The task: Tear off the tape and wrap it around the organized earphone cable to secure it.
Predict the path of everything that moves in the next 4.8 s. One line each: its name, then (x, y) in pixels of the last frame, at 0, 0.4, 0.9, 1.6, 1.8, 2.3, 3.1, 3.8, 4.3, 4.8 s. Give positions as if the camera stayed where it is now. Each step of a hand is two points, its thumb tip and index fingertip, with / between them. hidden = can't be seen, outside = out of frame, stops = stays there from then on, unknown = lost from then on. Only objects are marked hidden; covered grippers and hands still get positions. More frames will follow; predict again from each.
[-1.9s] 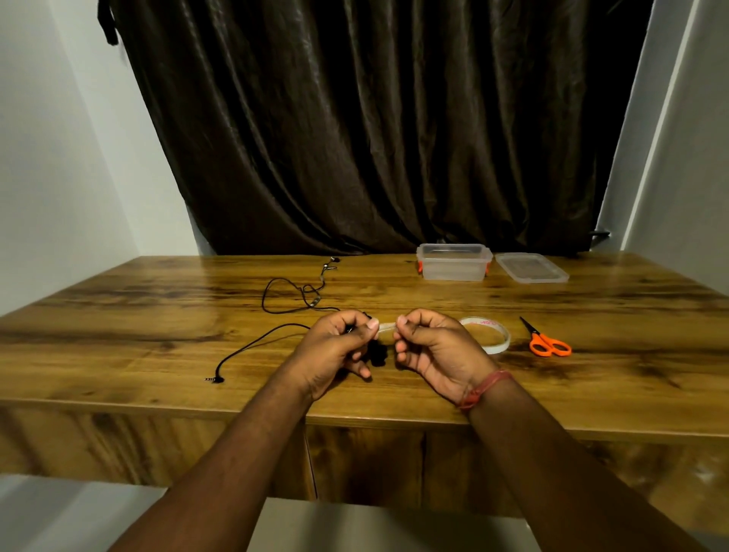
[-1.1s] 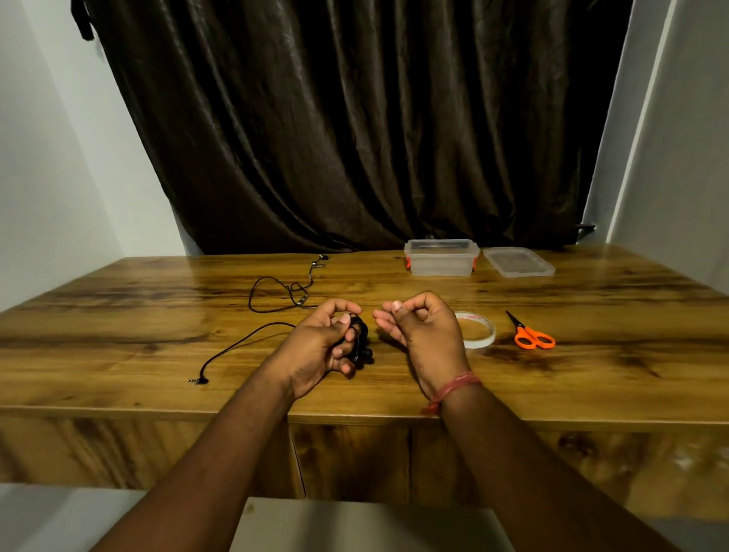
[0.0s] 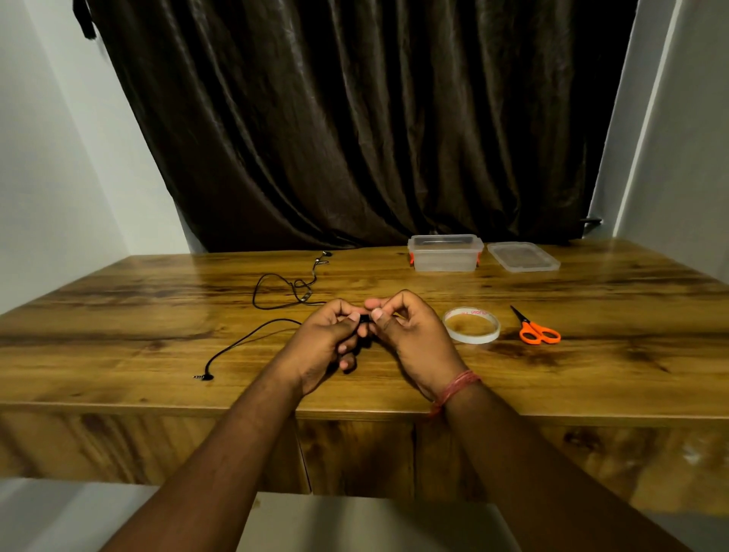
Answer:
black coiled earphones: (363, 330) (373, 337) (380, 343) (378, 344) (377, 343) (368, 348) (372, 350) (371, 347) (362, 338) (369, 347)
left hand: (359, 316)/(364, 318) (362, 319)/(368, 317) (367, 326)/(374, 324) (366, 327)/(371, 326) (364, 324)/(370, 324) (360, 316)/(367, 321) (363, 319)/(369, 330) (364, 320)/(371, 334) (362, 313)/(377, 332) (371, 332)/(374, 335)
right hand: (375, 312)/(380, 318) (392, 306)/(385, 313) (389, 307)/(381, 312) (385, 316)/(373, 330) (383, 314)/(371, 328) (363, 320)/(361, 330) (374, 323)/(370, 331) (377, 319)/(372, 317) stops

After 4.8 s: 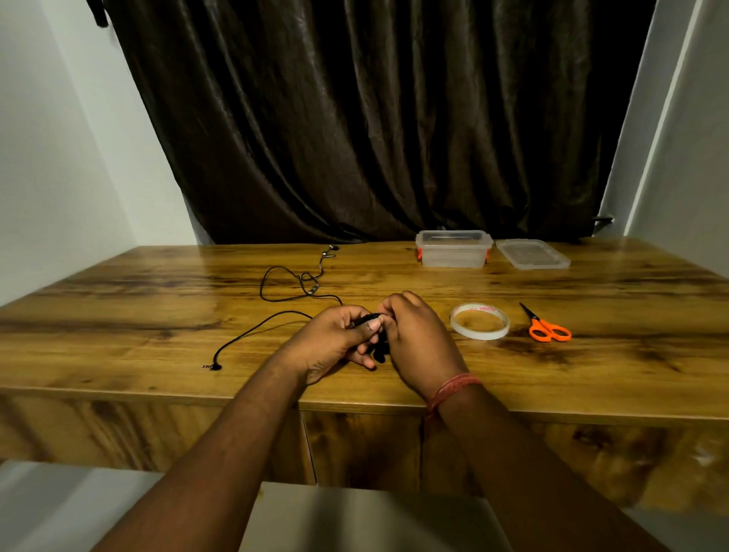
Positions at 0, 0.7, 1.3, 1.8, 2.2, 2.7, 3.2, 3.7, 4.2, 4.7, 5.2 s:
black coiled earphones: (377, 340) (373, 329) (376, 332) (374, 335) (367, 335) (363, 324) (371, 325) (381, 320) stops
left hand: (379, 326)/(382, 329) (375, 317)/(376, 329) (372, 311)/(378, 329) (374, 314)/(377, 327) (369, 310)/(371, 322) (361, 300)/(360, 317) (372, 318)/(367, 322) (375, 321)/(373, 320) (374, 316)/(374, 311) (369, 312)/(374, 308) (376, 316)/(377, 297)
right hand: (386, 313)/(379, 314) (386, 319)/(374, 312) (388, 315)/(376, 313) (384, 311)/(382, 313) (376, 320)/(379, 321) (373, 332)/(364, 316) (378, 319)/(378, 309) (376, 326)/(377, 313) (379, 323)/(380, 311) (379, 324)/(382, 313) (377, 319)/(385, 307)

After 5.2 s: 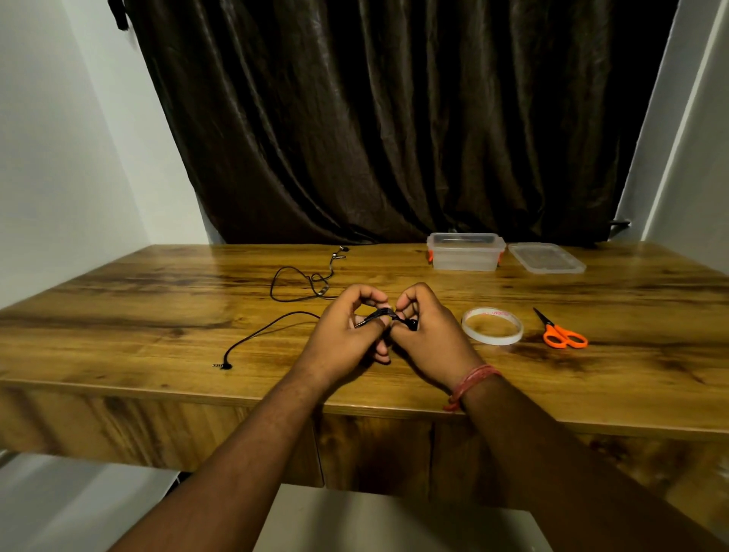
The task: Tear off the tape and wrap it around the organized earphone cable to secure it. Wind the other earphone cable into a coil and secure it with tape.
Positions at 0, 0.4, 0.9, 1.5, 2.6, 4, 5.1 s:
black coiled earphones: (388, 319) (390, 321) (394, 324) (407, 328) stops
black earphones with metallic earbuds: (305, 288) (305, 288) (305, 288) (305, 288) (304, 298) (307, 286) (324, 298)
left hand: (387, 318)/(388, 299) (383, 312)/(382, 291) (383, 313)/(382, 293) (406, 330)/(414, 309) (263, 346)/(251, 338) (311, 294)/(322, 286) (331, 312)/(340, 312)
right hand: (388, 321)/(397, 309) (387, 320)/(390, 313) (401, 311)/(401, 306) (430, 304)/(432, 308) (340, 345)/(338, 337) (326, 333)/(327, 323) (353, 311)/(344, 315)

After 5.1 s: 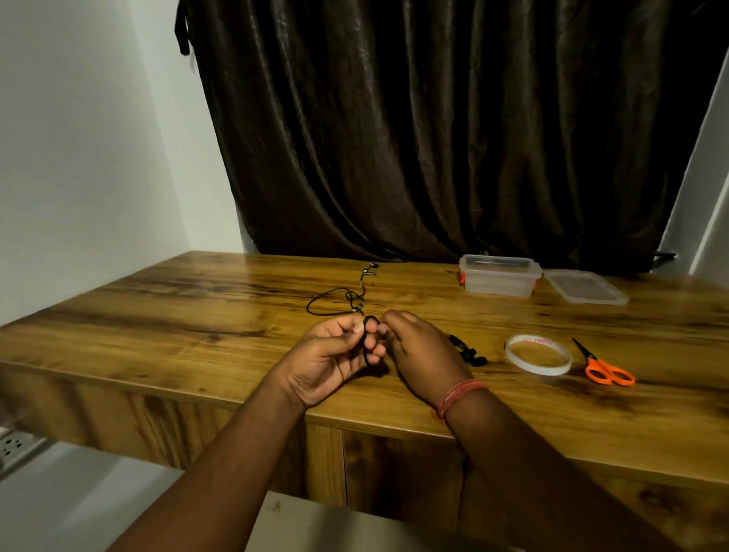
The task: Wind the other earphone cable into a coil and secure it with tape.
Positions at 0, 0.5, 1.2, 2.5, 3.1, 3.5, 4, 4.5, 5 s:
black earphones with metallic earbuds: (362, 315) (357, 312) (368, 323) (370, 331) (380, 324) (382, 344) (352, 324) (384, 342) (354, 322)
left hand: (370, 330)/(378, 331) (352, 311)/(365, 310) (374, 332)/(382, 330) (370, 327)/(386, 324) (380, 331)/(395, 332) (385, 343)/(397, 347) (342, 306)/(356, 300) (381, 336)/(398, 348) (349, 306)/(363, 307)
right hand: (389, 330)/(379, 333) (359, 347)/(360, 344) (384, 334)/(374, 336) (387, 334)/(376, 333) (384, 331)/(386, 335) (393, 320)/(392, 324) (363, 353)/(376, 359) (398, 319)/(396, 318) (368, 348)/(370, 351)

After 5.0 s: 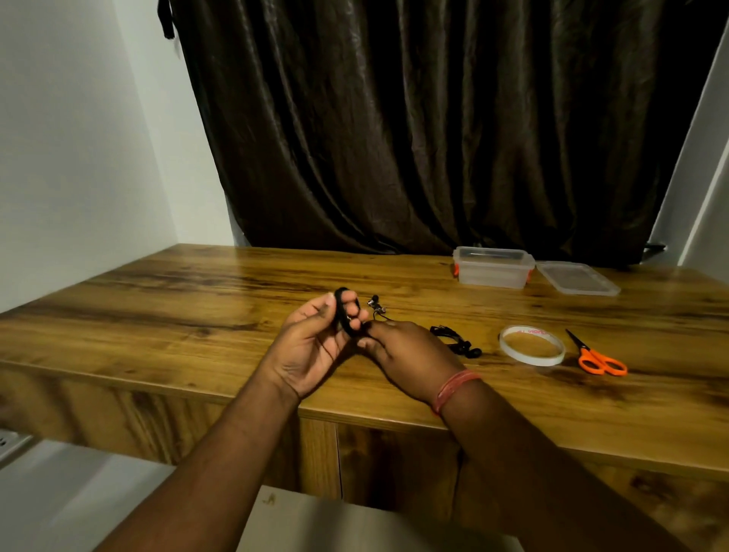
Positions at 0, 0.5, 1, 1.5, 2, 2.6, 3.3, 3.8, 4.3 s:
black earphones with metallic earbuds: (347, 314) (366, 309) (370, 344) (334, 306) (367, 334) (374, 344) (376, 349) (379, 343) (380, 341)
left hand: (343, 298)/(358, 298) (366, 312)/(382, 318) (372, 322)/(380, 341) (325, 295)/(341, 287) (368, 317)/(384, 329) (372, 325)/(383, 342) (369, 326)/(383, 340) (373, 317)/(380, 330) (368, 318)/(374, 323)
right hand: (362, 340)/(365, 343) (364, 334)/(365, 332) (386, 314)/(387, 317) (358, 343)/(359, 345) (373, 329)/(372, 328) (383, 317)/(378, 319) (379, 323)/(369, 318) (383, 316)/(376, 313) (383, 314)/(378, 313)

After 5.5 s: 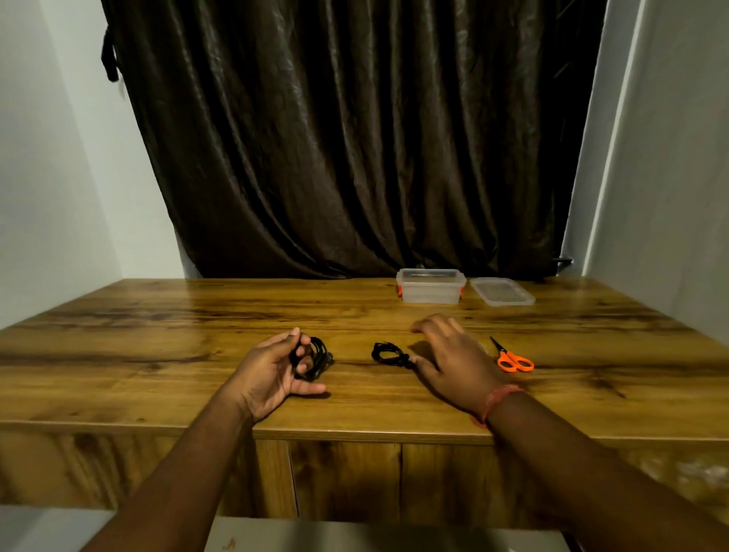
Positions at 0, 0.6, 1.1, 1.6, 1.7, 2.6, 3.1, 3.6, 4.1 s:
black earphones with metallic earbuds: (312, 357) (330, 356) (321, 337) (325, 340) (326, 341) (326, 341) (313, 337) stops
roll of clear tape: hidden (425, 325) (363, 327) (364, 329) (364, 331) (369, 335) (360, 335) (359, 342) (350, 362)
left hand: (302, 332)/(311, 341) (334, 339)/(337, 342) (343, 329)/(341, 322) (342, 331)/(345, 333) (342, 333)/(344, 335) (318, 329)/(325, 334) (307, 326)/(312, 326) stops
right hand: (417, 357)/(417, 330) (423, 336)/(423, 339) (375, 344)/(370, 342) (374, 344)/(369, 343) (374, 344)/(369, 344) (385, 326)/(386, 337) (384, 326)/(380, 339) (393, 327)/(386, 321) (497, 352)/(506, 349)

